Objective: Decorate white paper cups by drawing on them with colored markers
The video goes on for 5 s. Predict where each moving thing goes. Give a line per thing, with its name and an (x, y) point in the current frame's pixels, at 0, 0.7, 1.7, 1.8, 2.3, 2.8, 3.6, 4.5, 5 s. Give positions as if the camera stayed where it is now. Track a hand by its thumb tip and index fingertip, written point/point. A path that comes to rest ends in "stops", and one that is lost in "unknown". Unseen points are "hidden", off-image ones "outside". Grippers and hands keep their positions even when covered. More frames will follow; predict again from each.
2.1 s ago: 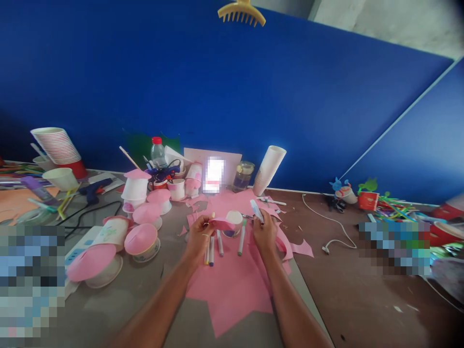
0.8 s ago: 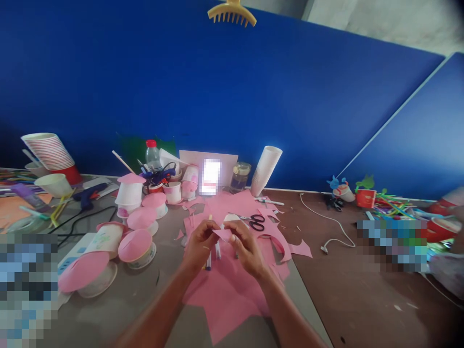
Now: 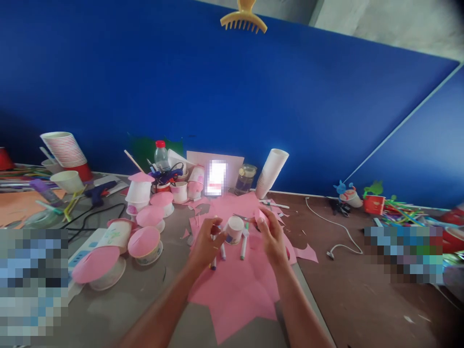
pink paper cone: (262, 218) (231, 222) (232, 224) (231, 225) (232, 224) (233, 223) (233, 226) (235, 225) (229, 216)
paper cup with drawings: (234, 229) (225, 236) (226, 236) (226, 236) (228, 237) (228, 235) (229, 236) (233, 238) (230, 230)
left hand: (226, 232)/(222, 222) (228, 242)/(228, 224) (230, 243)/(229, 227) (229, 243)/(229, 227) (227, 244)/(229, 229) (227, 244)/(229, 229) (228, 244)/(230, 236) (223, 241)/(225, 226) unknown
right hand: (256, 218)/(255, 209) (229, 224)/(228, 211) (236, 227)/(229, 217) (235, 227)/(228, 217) (238, 226)/(235, 211) (232, 228)/(229, 217) (236, 223)/(233, 214) (252, 229)/(245, 225) (243, 228)/(239, 222)

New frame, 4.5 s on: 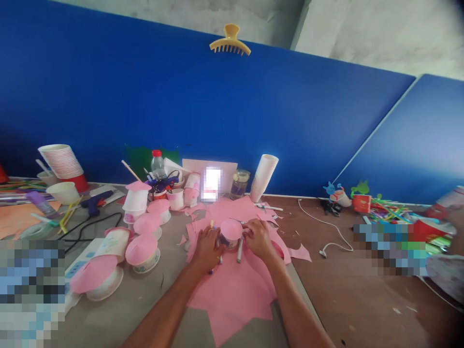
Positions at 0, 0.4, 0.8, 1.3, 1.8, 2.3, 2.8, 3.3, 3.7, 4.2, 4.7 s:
pink paper cone: (231, 229) (224, 220) (217, 211) (218, 208) (219, 208) (219, 208) (219, 208) (219, 208) (219, 208) (221, 209) (226, 211)
paper cup with drawings: (230, 243) (226, 234) (223, 225) (223, 224) (222, 224) (222, 223) (222, 224) (221, 223) (221, 223) (222, 224) (232, 226)
right hand: (247, 233)/(241, 229) (238, 231)/(234, 226) (233, 235)/(230, 222) (230, 234)/(229, 223) (230, 235)/(230, 223) (229, 236)/(229, 223) (229, 236)/(229, 224) (230, 235)/(229, 223) (230, 235)/(229, 223) (231, 235)/(229, 225) (242, 233)/(238, 224)

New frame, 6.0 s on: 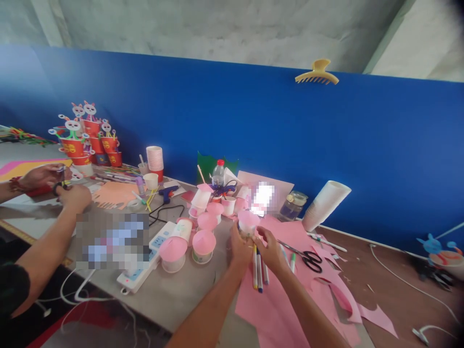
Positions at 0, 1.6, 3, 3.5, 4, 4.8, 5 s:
pink paper cone: (249, 218) (229, 216) stops
paper cup with drawings: (247, 231) (227, 226) stops
green-capped marker: hidden hidden (295, 270) (297, 268) (304, 256) stops
left hand: (249, 237)/(239, 220) (263, 244)/(273, 243) (259, 243)/(261, 243) (260, 245)/(263, 244) (255, 236)/(255, 234) (256, 239)/(256, 231) (241, 222)/(241, 223)
right hand: (255, 236)/(255, 229) (259, 236)/(260, 229) (313, 254)/(308, 246) (295, 264)/(285, 251) (284, 269)/(272, 262) (280, 266)/(278, 262) (286, 263)/(281, 256)

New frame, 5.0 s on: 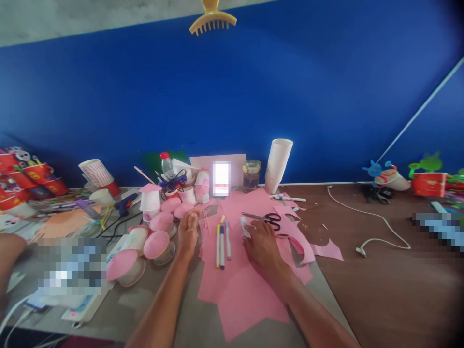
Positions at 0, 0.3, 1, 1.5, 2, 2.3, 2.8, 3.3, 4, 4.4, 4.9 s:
white and blue glue stick: (244, 227) (244, 227) (246, 227) (239, 223) (219, 229) (217, 231) (220, 232) (220, 233) (221, 233) (222, 236) (222, 237)
left hand: (195, 213)/(199, 212) (201, 223)/(203, 222) (220, 224)/(218, 230) (222, 227)/(222, 229) (228, 230)/(229, 230) (228, 230)/(229, 231) (226, 231)/(227, 229) (226, 231)/(227, 228) (226, 231)/(228, 229) (228, 234)/(229, 230) (230, 235)/(231, 231)
right hand: (248, 235)/(244, 230) (254, 234)/(250, 233) (248, 232)/(244, 223) (251, 227)/(245, 219) (237, 232)/(234, 237) (233, 236)/(234, 241) (235, 240)/(235, 231) (237, 240)/(236, 240) (238, 242)/(234, 239) (239, 242)/(237, 241) (240, 244)/(238, 237)

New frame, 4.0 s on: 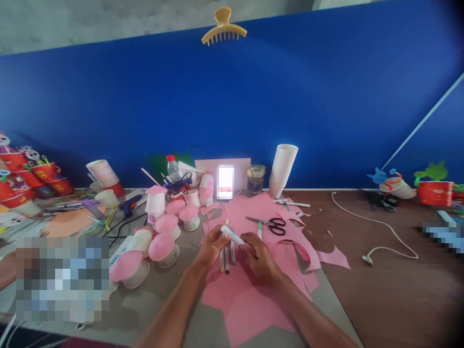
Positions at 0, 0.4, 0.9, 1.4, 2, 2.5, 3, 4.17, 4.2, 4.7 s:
white and blue glue stick: (233, 236) (235, 238) (237, 239) (236, 239) (239, 242) (239, 242) (247, 240) (238, 246) stops
left hand: (232, 235)/(233, 233) (234, 237)/(234, 234) (236, 239)/(236, 234) (239, 241)/(238, 234) (244, 247)/(244, 239) (243, 247)/(244, 240) (224, 229)/(225, 229) (228, 232)/(234, 239) stops
right hand: (243, 246)/(239, 243) (244, 246)/(242, 245) (244, 248)/(242, 241) (246, 248)/(241, 246) (243, 244)/(245, 243) (243, 246)/(242, 237) (247, 243)/(244, 234) (241, 249)/(234, 244) stops

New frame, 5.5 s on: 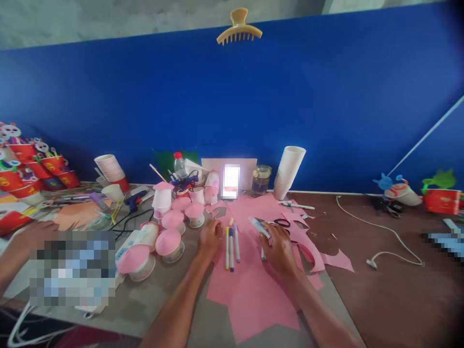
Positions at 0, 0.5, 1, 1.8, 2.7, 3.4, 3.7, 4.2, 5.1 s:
white and blue glue stick: (260, 227) (259, 227) (241, 225) stops
green-capped marker: (263, 250) (263, 250) (263, 250) (263, 250) (263, 250) (263, 250) (263, 250) (267, 237) (283, 219)
plain white paper cup: hidden hidden hidden (288, 157) (234, 240) (218, 220) (215, 220) (233, 243) (252, 246)
left hand: (221, 226)/(224, 229) (234, 235)/(236, 231) (234, 241)/(236, 230) (232, 233)/(235, 228) unknown
right hand: (263, 233)/(259, 224) (264, 233)/(258, 224) (246, 221)/(244, 215) (296, 154)/(287, 153) (241, 233)/(241, 232) (270, 218)/(266, 220) (259, 240)/(260, 233) (263, 231)/(259, 229) (283, 216)/(275, 219)

